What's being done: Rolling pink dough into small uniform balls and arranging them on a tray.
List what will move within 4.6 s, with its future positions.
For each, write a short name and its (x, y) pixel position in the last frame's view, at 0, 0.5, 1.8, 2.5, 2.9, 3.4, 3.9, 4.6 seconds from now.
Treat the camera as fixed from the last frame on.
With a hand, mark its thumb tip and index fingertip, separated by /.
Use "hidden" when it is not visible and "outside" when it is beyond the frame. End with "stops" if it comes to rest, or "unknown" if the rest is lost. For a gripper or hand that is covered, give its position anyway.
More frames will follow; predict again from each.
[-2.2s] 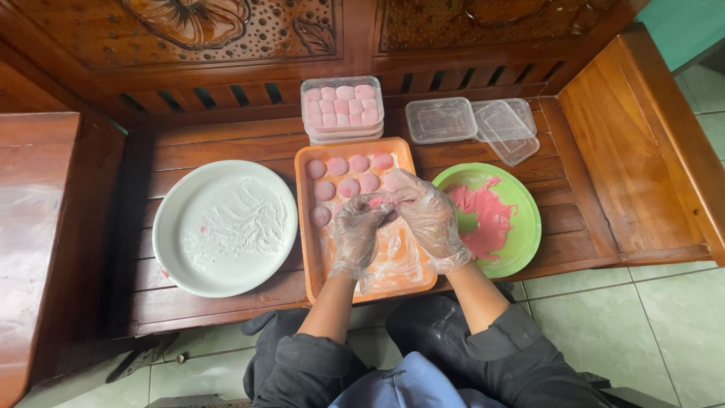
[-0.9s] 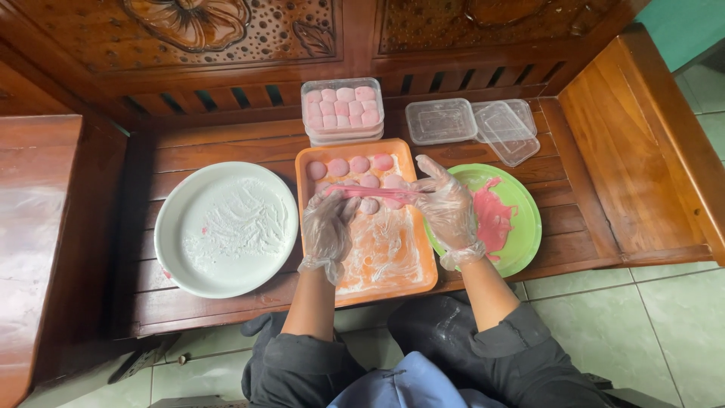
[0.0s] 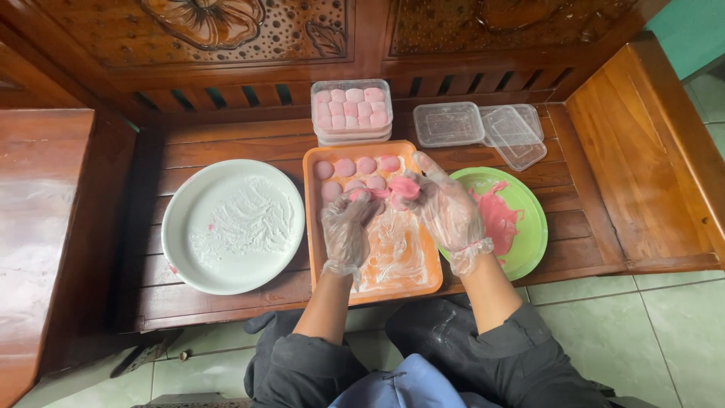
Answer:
piece of pink dough: (391, 190) (366, 195) (401, 196) (395, 185) (389, 195) (395, 200) (382, 203) (392, 202)
left hand: (368, 190)/(363, 195) (389, 198)/(364, 179) (387, 199)/(381, 191) (354, 187)/(353, 183) (363, 189)/(364, 188) (396, 201)/(385, 194) (377, 194)/(371, 194) (403, 198)/(391, 194)
right hand: (434, 181)/(418, 154) (416, 202)/(397, 161) (403, 189)/(422, 159) (437, 169)/(433, 151) (412, 196)/(420, 160) (385, 203)/(400, 162) (381, 213)/(383, 171) (399, 205)/(397, 181)

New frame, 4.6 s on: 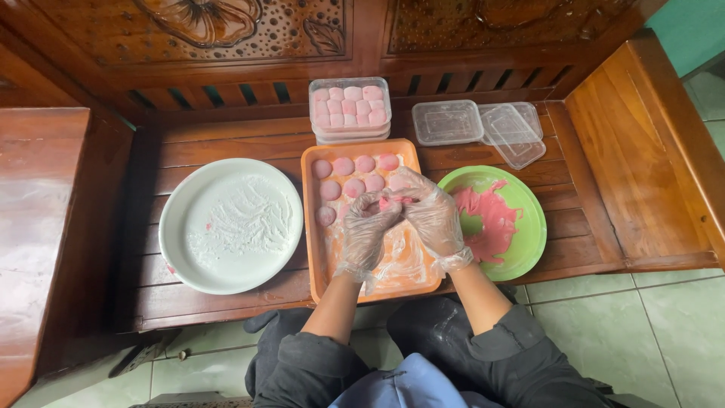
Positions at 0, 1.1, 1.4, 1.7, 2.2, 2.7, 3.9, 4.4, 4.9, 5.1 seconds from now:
piece of pink dough: (391, 202) (387, 193) (387, 191) (383, 184) (384, 191) (390, 199) (396, 192) (382, 201) (393, 198) (398, 195)
left hand: (402, 198)/(390, 193) (360, 185)/(358, 186) (348, 183)/(350, 185) (333, 180)/(338, 182) (380, 188)/(371, 177) (411, 215)/(373, 173) (378, 195)/(378, 193) (354, 188)/(355, 192) (384, 194)/(386, 194) (402, 200)/(394, 189)
right hand: (398, 205)/(396, 180) (413, 190)/(431, 153) (424, 183)/(430, 155) (417, 190)/(424, 157) (391, 208)/(396, 185) (399, 200)/(396, 177) (430, 179)/(435, 162) (398, 206)/(402, 180) (384, 206)/(396, 179) (389, 203)/(404, 167)

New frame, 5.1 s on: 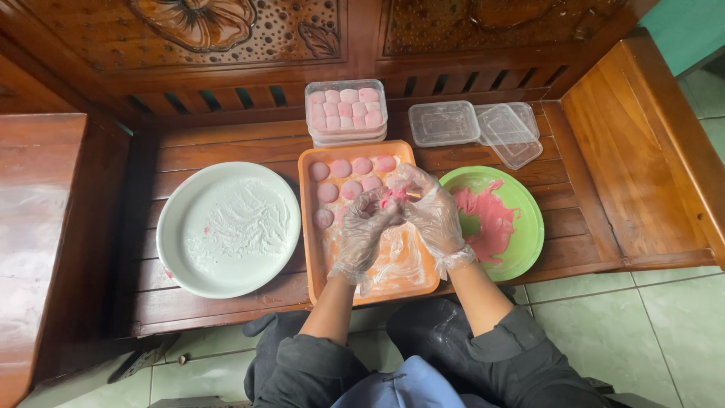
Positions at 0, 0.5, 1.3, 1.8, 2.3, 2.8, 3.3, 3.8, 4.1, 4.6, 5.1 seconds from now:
piece of pink dough: (394, 196) (386, 206) (384, 197) (386, 190) (384, 184) (383, 192) (387, 202) (389, 207) (397, 207) (401, 206) (411, 207)
left hand: (398, 201)/(390, 190) (402, 209)/(392, 197) (371, 194)/(366, 193) (349, 190)/(351, 188) (337, 192)/(336, 198) (372, 189)/(366, 185) (409, 211)/(388, 188) (412, 217)/(393, 181) (412, 216)/(404, 192) (398, 213)/(396, 215) (407, 217)/(404, 217)
right hand: (384, 204)/(400, 169) (395, 208)/(388, 198) (400, 193)/(409, 180) (422, 184)/(426, 166) (432, 177)/(433, 160) (406, 192)/(410, 168) (390, 208)/(392, 178) (385, 204)/(386, 171) (391, 201)/(394, 174) (405, 195)/(415, 167) (417, 182)/(430, 162)

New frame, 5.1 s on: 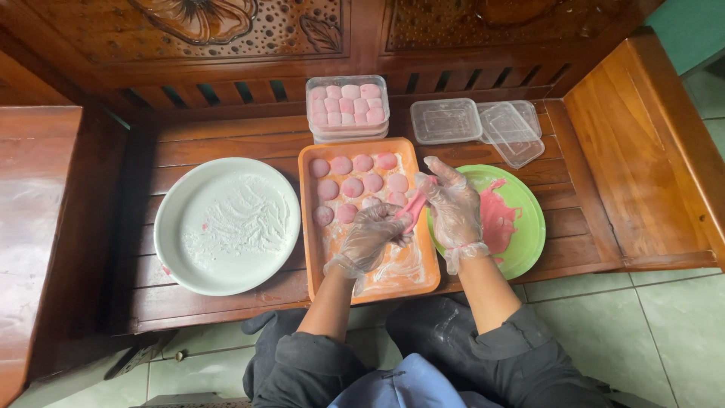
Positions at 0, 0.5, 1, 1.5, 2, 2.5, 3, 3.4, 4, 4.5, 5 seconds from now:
piece of pink dough: (413, 205) (421, 219) (392, 180) (388, 187) (390, 192) (402, 182) (374, 211) (363, 211) (388, 192) stops
left hand: (409, 215)/(406, 215) (417, 244)/(414, 235) (351, 183)/(350, 192) (369, 183)/(370, 176) (417, 209)/(393, 180) (360, 187)/(364, 188) (367, 197)/(370, 198) (365, 192)/(358, 194) (388, 192)/(389, 193) (385, 193)/(387, 195) (384, 193)/(382, 194)
right hand: (420, 180)/(433, 159) (431, 175)/(442, 159) (441, 171)/(444, 155) (406, 188)/(405, 169) (392, 199)/(390, 176) (400, 188)/(404, 169) (380, 219)/(375, 203) (369, 238)/(364, 231) (393, 195)/(395, 181) (386, 189)/(377, 164) (386, 193)/(389, 178)

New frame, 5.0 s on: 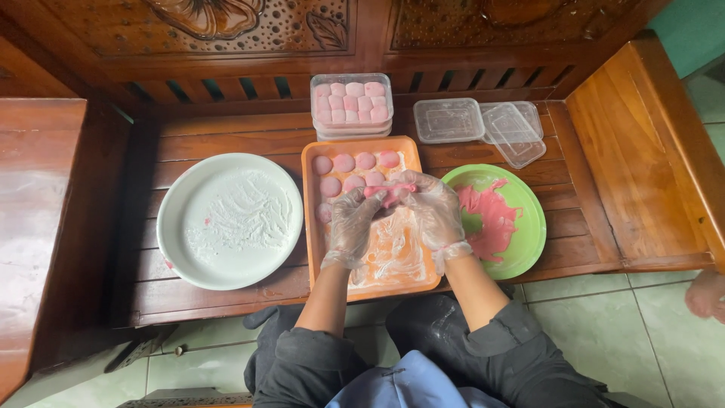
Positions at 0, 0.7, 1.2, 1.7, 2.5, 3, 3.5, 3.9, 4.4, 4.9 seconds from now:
left hand: (388, 191)/(385, 192) (357, 178)/(361, 182) (343, 176)/(350, 182) (397, 196)/(384, 173) (385, 189)/(375, 179) (387, 188)/(380, 185) (361, 179)/(357, 186) (343, 177)/(341, 187) (354, 179)/(355, 184) (380, 191)/(381, 186)
right hand: (390, 191)/(393, 176) (425, 181)/(425, 163) (427, 181)/(431, 161) (397, 200)/(405, 155) (387, 189)/(410, 156) (394, 184)/(411, 161) (413, 176)/(421, 156) (422, 165)/(414, 155) (411, 182)/(413, 163) (385, 184)/(388, 176)

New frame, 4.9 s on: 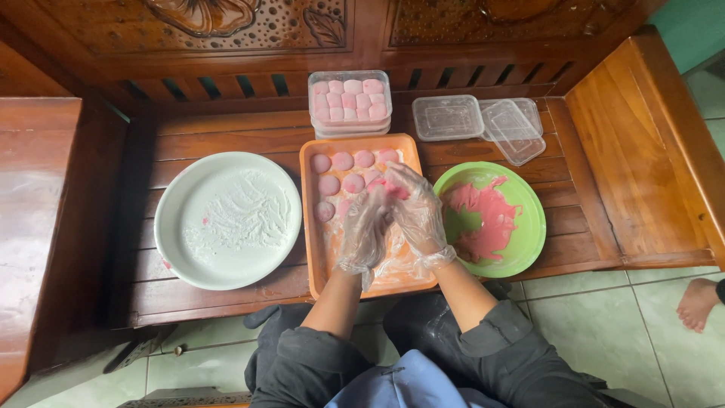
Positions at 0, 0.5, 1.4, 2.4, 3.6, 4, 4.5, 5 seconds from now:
piece of pink dough: (391, 188) (384, 188) (383, 188) (392, 178) (377, 192) (385, 188) (381, 183) (388, 178)
left hand: (379, 191)/(380, 185) (381, 183)/(374, 175) (379, 187)/(376, 185) (348, 171)/(355, 178) (376, 187)/(371, 190) (381, 188)/(373, 185) (357, 181)/(352, 183) (334, 177)/(340, 184)
right hand: (384, 184)/(387, 175) (381, 201)/(394, 153) (396, 190)/(395, 181) (430, 170)/(428, 157) (394, 192)/(399, 155) (386, 188)/(388, 168) (413, 178)/(419, 162) (430, 166)/(424, 161)

